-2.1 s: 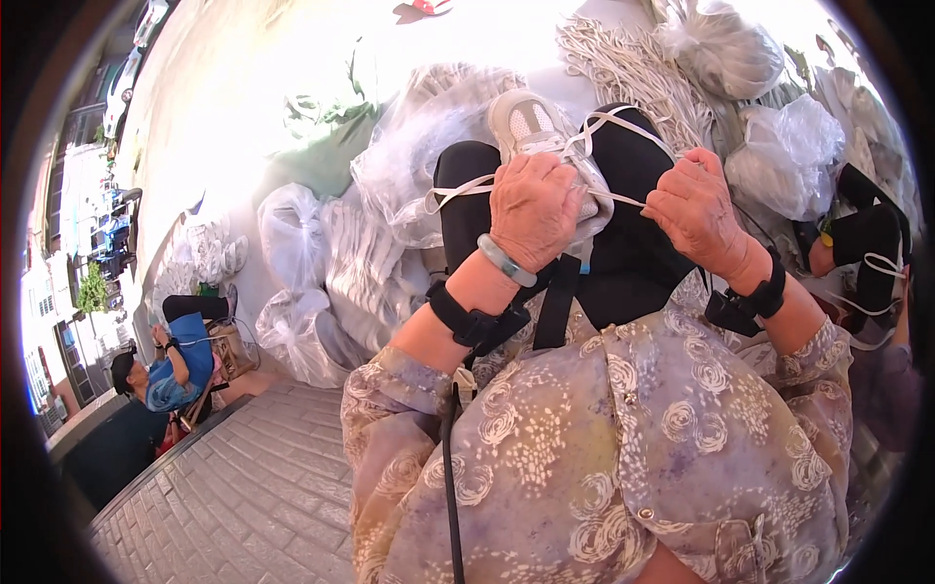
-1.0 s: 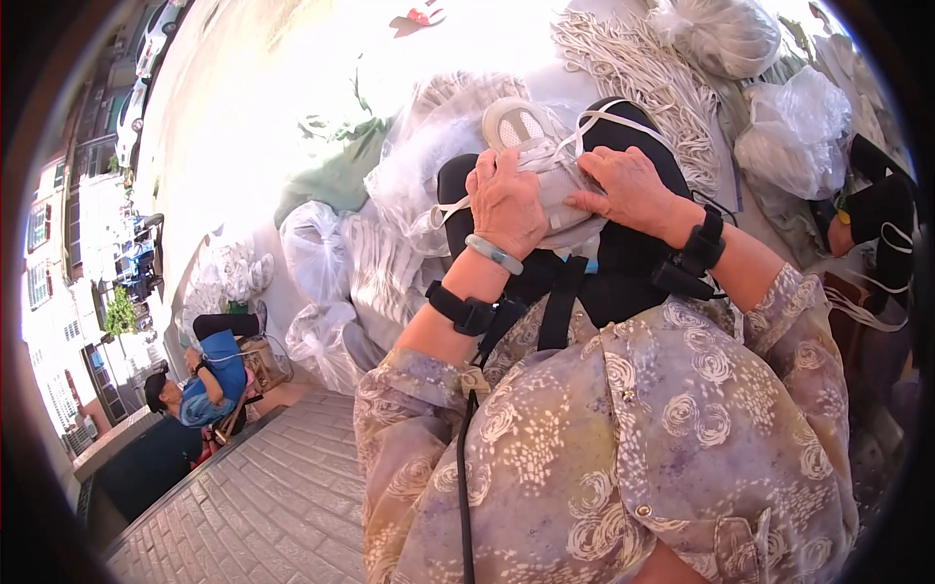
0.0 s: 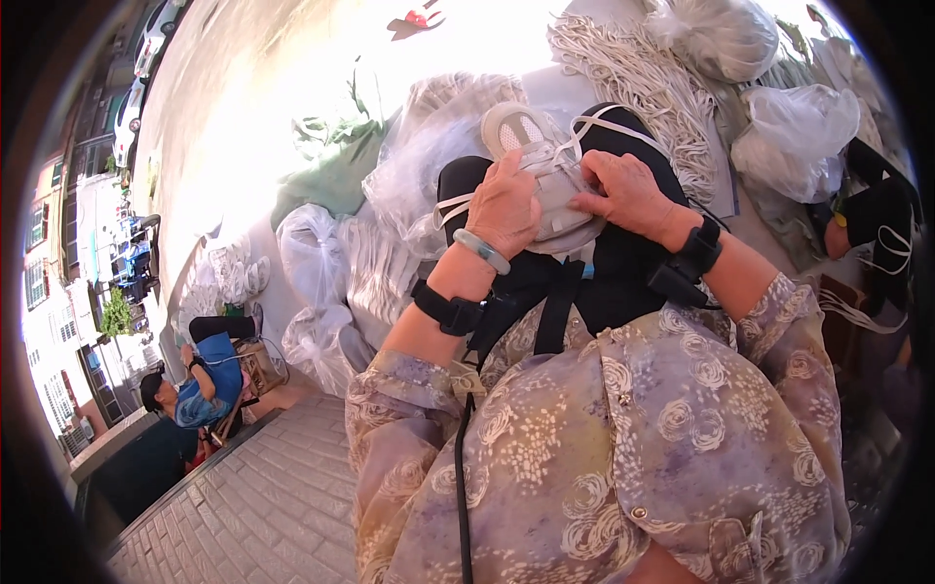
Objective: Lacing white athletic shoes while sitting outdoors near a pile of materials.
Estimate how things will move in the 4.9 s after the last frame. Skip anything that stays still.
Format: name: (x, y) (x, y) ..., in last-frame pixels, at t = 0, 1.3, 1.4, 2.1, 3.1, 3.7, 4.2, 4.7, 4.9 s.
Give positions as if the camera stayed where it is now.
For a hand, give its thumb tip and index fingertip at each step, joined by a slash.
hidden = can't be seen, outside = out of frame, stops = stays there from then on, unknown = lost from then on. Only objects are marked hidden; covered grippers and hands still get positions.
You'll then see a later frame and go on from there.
white athletic shoe: (544, 172) (542, 175) (541, 175) (536, 176) (535, 176) (531, 154) (532, 144) (545, 174) (550, 175)
left hand: (533, 199)/(532, 188) (528, 174)/(522, 171) (524, 172)/(517, 171) (487, 160)/(487, 147) (514, 193)/(501, 185) (545, 178)/(543, 169) (557, 174)/(551, 168) (427, 260)/(422, 256) (360, 339)/(357, 340)
right hand: (576, 204)/(594, 180) (585, 170)/(580, 172) (594, 168)/(590, 171) (575, 183)/(579, 178) (786, 221)/(787, 209) (561, 190)/(566, 161) (576, 174)/(570, 168) (592, 187)/(596, 153) (597, 176)/(605, 150)

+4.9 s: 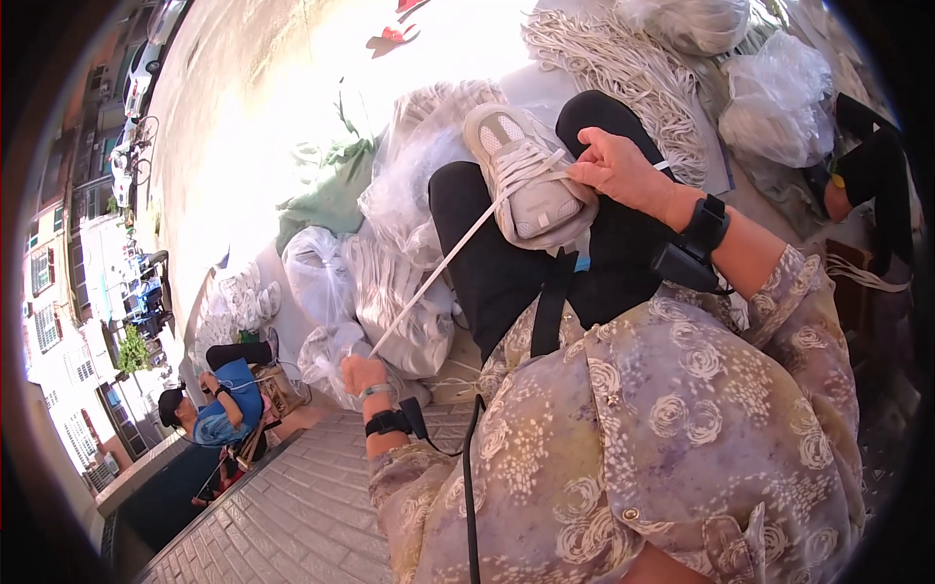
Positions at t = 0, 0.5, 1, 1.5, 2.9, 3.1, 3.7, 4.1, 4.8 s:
white athletic shoe: (526, 175) (519, 175) (526, 176) (505, 149) (520, 176) stops
white flat shoelace: (523, 166) (515, 166) (522, 168) (501, 229) (513, 173) (512, 171) (512, 166) stops
left hand: (369, 356)/(365, 357) (479, 213)/(471, 207) (454, 263)/(452, 264) (464, 262)/(468, 255) (491, 209)/(488, 199) (493, 212)/(489, 200) (508, 207)/(503, 195) (518, 211)/(515, 197) (519, 211)/(520, 196)
right hand: (572, 169)/(578, 142) (555, 158)/(552, 144) (562, 143)/(553, 131) (470, 204)/(477, 201) outside (607, 94)/(595, 98) (550, 184)/(558, 182) (568, 177)/(559, 171) (557, 178)/(562, 178)

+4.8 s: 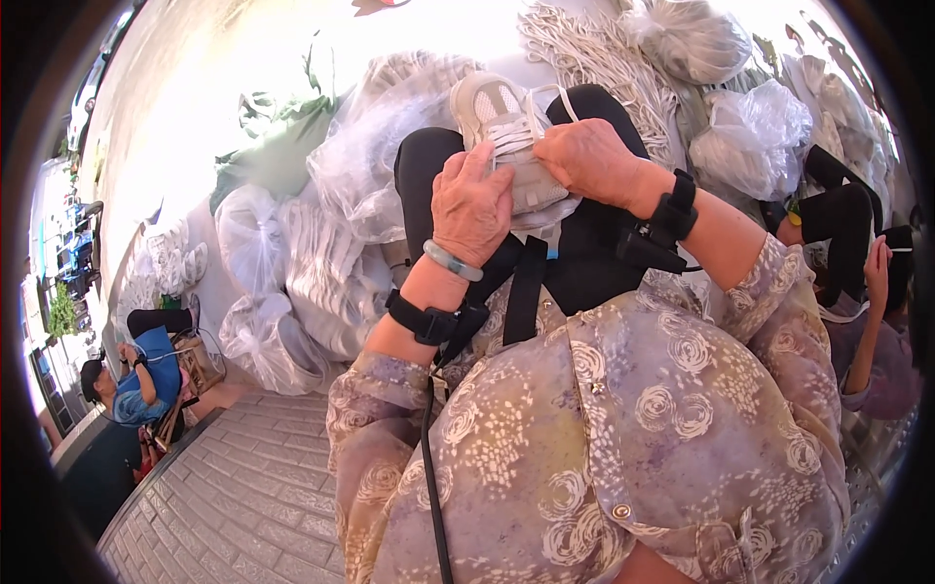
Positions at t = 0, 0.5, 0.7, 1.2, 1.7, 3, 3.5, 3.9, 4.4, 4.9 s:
white flat shoelace: (513, 136) (513, 137) (513, 137) (511, 135) (516, 136) (512, 139) (514, 135) (533, 137) (535, 137) (544, 142)
left hand: (505, 185)/(509, 170) (501, 173)/(506, 161) (500, 177)/(507, 163) (497, 180)/(509, 164) (501, 183)/(513, 163) (509, 172)/(512, 155) (506, 161)/(502, 155) (507, 167)/(507, 158) (513, 162)/(508, 151) (435, 187)/(432, 177)
right hand: (551, 160)/(555, 161) (544, 159)/(547, 156) (545, 163)/(550, 158) (538, 159)/(544, 156) (543, 169)/(547, 164) (532, 164)/(531, 162) (547, 150)/(542, 144) (592, 130)/(584, 120) (598, 125)/(593, 117) (665, 42)/(656, 50)

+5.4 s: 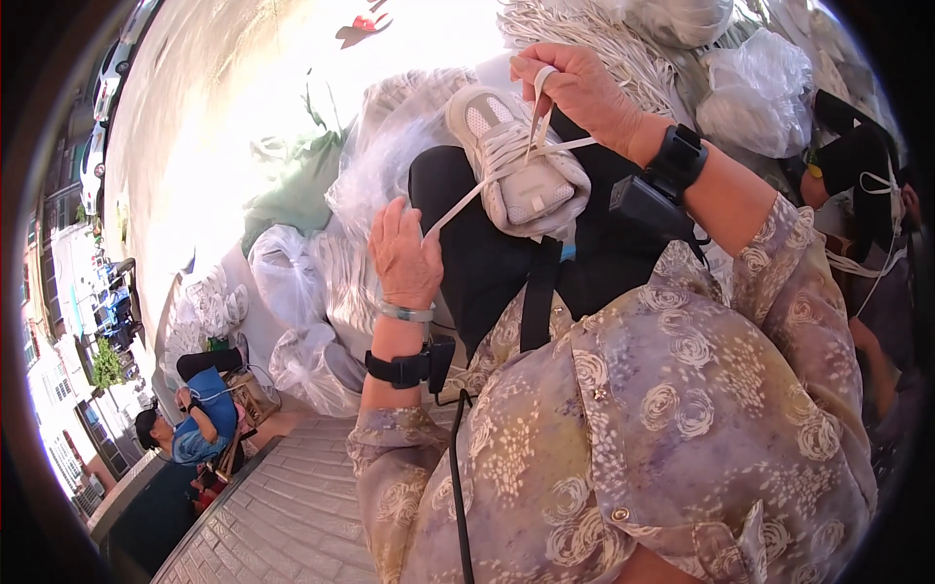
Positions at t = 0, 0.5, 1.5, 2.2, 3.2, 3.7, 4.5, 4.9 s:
left hand: (432, 235)/(421, 217) (381, 237)/(381, 230) (289, 319)/(287, 318) (449, 250)/(454, 269) (460, 194)/(467, 195) (462, 194)/(466, 196) (465, 181)/(471, 187) (488, 177)/(477, 184)
right hand: (518, 65)/(514, 84) (525, 124)/(516, 120) (713, 103)/(705, 94) (612, 166)/(604, 170) (542, 132)/(550, 139) (541, 138)/(550, 141) (540, 144)/(543, 135) (547, 146)/(560, 135)

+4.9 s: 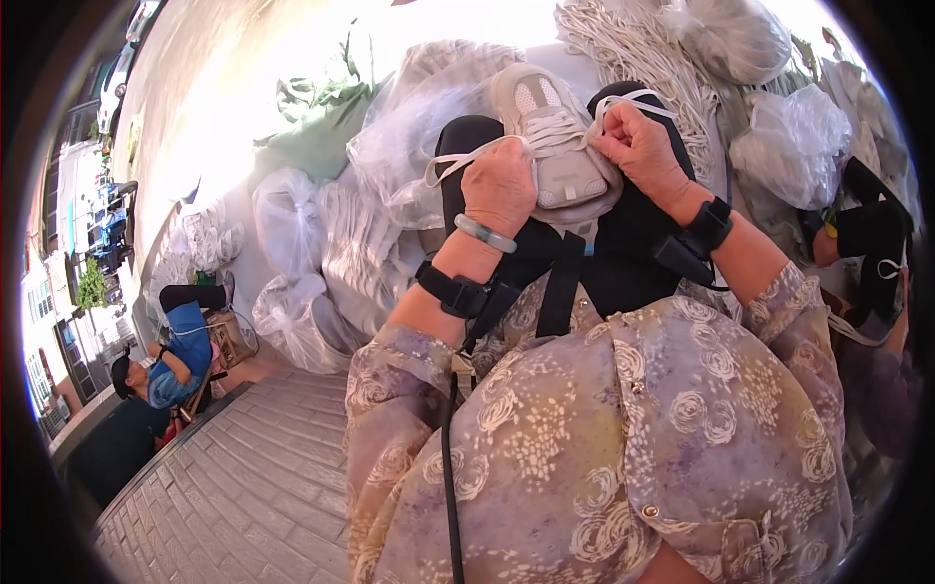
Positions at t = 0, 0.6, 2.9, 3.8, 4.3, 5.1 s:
white athletic shoe: (555, 140) (541, 135) (552, 145) (545, 116) (543, 114) (557, 144)
white flat shoelace: (554, 131) (543, 133) (563, 138) (583, 137) (582, 133) (549, 137)
left hand: (528, 155)/(516, 160) (542, 183)/(523, 156) (534, 133)/(519, 137) (573, 155)/(571, 139) (582, 151)/(575, 139) (402, 251)/(392, 244)
right hand: (594, 139)/(609, 132) (563, 165)/(563, 159) (615, 189)/(618, 148) (593, 154)/(580, 147) (591, 152)/(581, 146) (608, 152)/(601, 136)

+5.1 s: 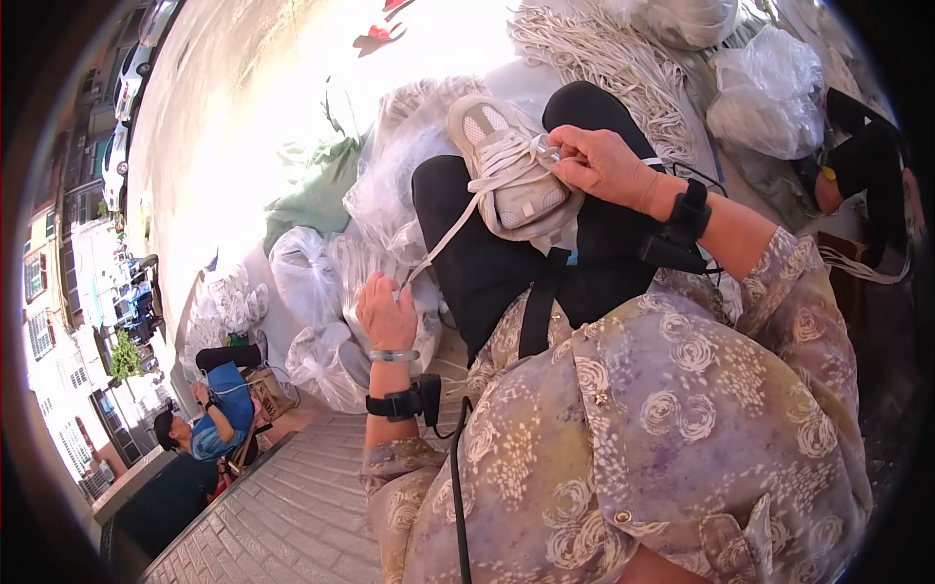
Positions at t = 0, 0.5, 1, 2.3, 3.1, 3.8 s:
left hand: (403, 292)/(393, 288) (475, 200)/(467, 198) (475, 230)/(474, 229) (391, 319)/(387, 322) (471, 203)/(480, 210) (466, 218)/(477, 225)
right hand: (560, 161)/(553, 147) (548, 139)/(546, 140) (557, 141)/(554, 137) (734, 184)/(732, 166) (577, 179)/(576, 184) (556, 152)/(558, 155)

